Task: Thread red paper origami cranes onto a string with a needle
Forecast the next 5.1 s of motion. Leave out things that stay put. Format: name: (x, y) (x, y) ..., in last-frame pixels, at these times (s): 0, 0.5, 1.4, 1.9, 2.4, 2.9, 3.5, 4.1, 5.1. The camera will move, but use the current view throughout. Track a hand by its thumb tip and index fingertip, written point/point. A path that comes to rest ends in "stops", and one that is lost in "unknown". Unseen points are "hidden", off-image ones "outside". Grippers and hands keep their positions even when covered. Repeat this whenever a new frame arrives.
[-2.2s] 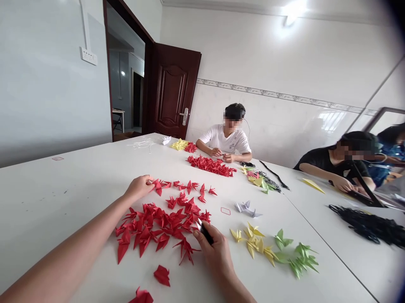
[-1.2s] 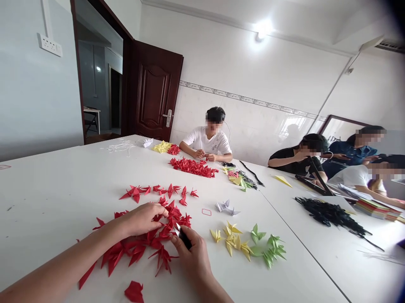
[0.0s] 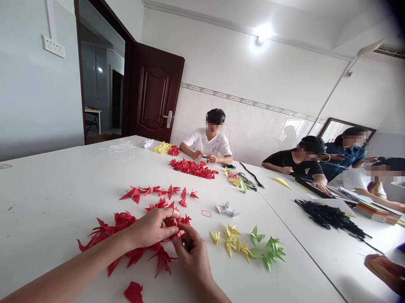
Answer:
red paper crane: (173, 224) (172, 224) (172, 226) (172, 228) (173, 227) (177, 230) (172, 223) (173, 225) (130, 190)
left hand: (179, 229)/(181, 225) (180, 229)/(180, 229) (176, 229)/(185, 223) (177, 231)/(186, 232) (174, 230)/(186, 230) (180, 237)/(188, 230) (172, 225)/(180, 218) (170, 229)/(183, 224) (131, 193)/(131, 185)
right hand: (174, 237)/(174, 228) (173, 241)/(174, 227) (176, 234)/(173, 233) (178, 233)/(174, 229) (178, 231)/(176, 226) (182, 231)/(185, 221) (180, 233)/(175, 234) (176, 233)/(172, 239) (177, 232)/(173, 238)

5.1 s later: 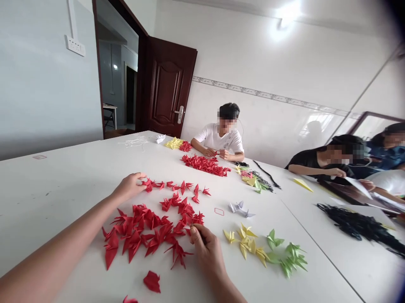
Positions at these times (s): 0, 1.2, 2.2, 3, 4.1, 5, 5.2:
red paper crane: hidden hidden (184, 221) (182, 223) (152, 191) stops
left hand: (147, 186)/(147, 178) (173, 204)/(172, 208) (182, 225)/(190, 225) (182, 225)/(190, 226) (155, 191)/(159, 192) (181, 216)/(189, 213) (180, 213)/(188, 208)
right hand: (192, 228)/(188, 233) (191, 229)/(188, 231) (189, 233)/(187, 231) (191, 233)/(189, 229) (187, 233)/(188, 233) (188, 234)/(186, 238) (188, 234)/(187, 243)

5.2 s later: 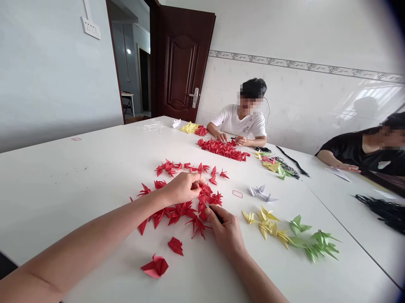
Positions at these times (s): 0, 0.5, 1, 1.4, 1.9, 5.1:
thin white string: (201, 183) (205, 191) (206, 190) (207, 189) (206, 189) hidden
left hand: (199, 190)/(206, 186) (203, 195)/(211, 191) stops
right hand: (207, 209)/(205, 216) (207, 208)/(208, 219) (208, 208)/(207, 219) (208, 208)/(207, 220) (208, 209)/(211, 224) (202, 212)/(203, 218)

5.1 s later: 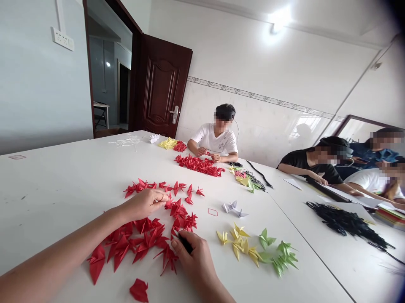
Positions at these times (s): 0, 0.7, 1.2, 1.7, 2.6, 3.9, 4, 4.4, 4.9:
black thread snips: (184, 242) (184, 242) (184, 243) (184, 242) (183, 243) (183, 243) (184, 244) (189, 239) (197, 237)
red paper crane: hidden hidden hidden hidden hidden hidden hidden (178, 217) (180, 233)
thin white string: hidden (168, 199) (169, 201) (169, 203) (171, 206) (172, 205) (172, 205) (176, 208) (185, 219)
right hand: (175, 242)/(176, 248) (175, 242)/(177, 251) (175, 241)/(175, 247) (175, 242)/(176, 251) (175, 242)/(178, 253) (174, 242)/(175, 248) (174, 241)/(174, 244) (180, 235)/(178, 236) (188, 232)/(186, 232)

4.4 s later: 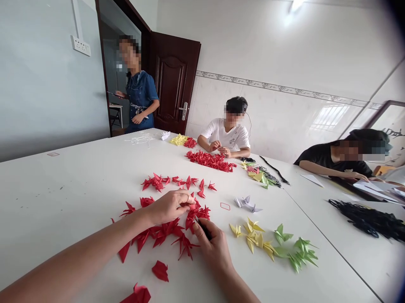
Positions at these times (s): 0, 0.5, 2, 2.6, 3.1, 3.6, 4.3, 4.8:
red paper crane: (193, 207) (195, 222) (193, 218) (192, 217) (159, 180) (158, 182) (152, 182) (152, 182)
thin white string: (190, 199) (199, 210) (196, 208) (196, 206) hidden hidden hidden (197, 211)
left hand: (193, 207)/(196, 209) (195, 218)/(204, 220) (192, 213)/(200, 214) (191, 215)/(201, 218) (163, 183)/(164, 183) (163, 179)/(165, 173) (181, 193)/(185, 189) (193, 216)/(204, 207)

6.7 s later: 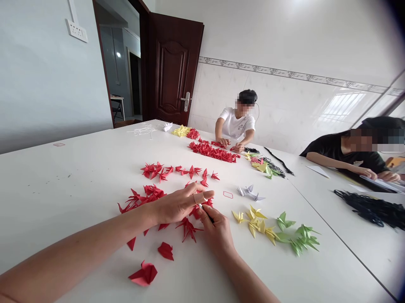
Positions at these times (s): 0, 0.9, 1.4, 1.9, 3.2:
red paper crane: (196, 211) (194, 209) (154, 170) (150, 170) (150, 170)
thin white string: (197, 199) (197, 196) (188, 192) (181, 189) (194, 194)
left hand: (192, 204)/(214, 194) (189, 201)/(212, 189) (154, 167)/(159, 159) (175, 191)/(183, 194) (188, 198)/(195, 200)

